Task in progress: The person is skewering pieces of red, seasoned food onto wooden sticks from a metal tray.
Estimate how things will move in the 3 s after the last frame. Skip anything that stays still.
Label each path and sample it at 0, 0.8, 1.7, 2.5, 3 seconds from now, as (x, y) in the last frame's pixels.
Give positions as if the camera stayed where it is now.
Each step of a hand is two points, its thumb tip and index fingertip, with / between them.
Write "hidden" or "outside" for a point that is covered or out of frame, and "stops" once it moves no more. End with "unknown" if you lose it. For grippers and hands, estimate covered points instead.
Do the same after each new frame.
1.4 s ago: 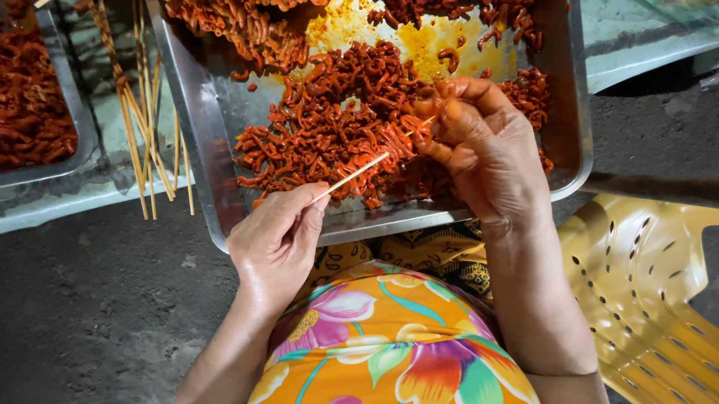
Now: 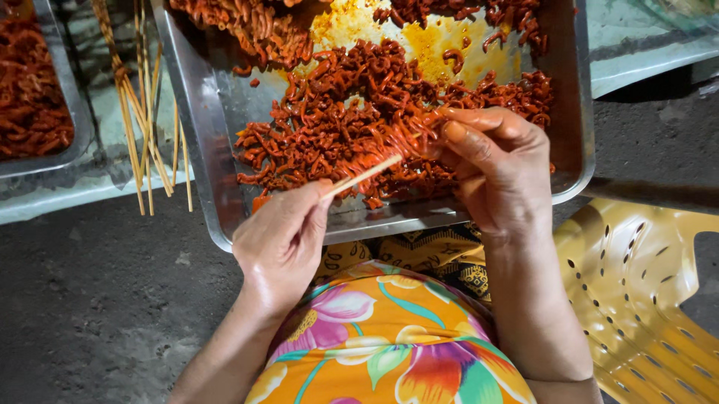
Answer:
wooden skewer with red seasoned food: (389, 163) (391, 174) (386, 162) (394, 180) (386, 162)
right hand: (458, 132)/(466, 119) (458, 146)/(441, 133) (448, 135)/(459, 119) (446, 148)/(456, 133) (506, 108)/(478, 93)

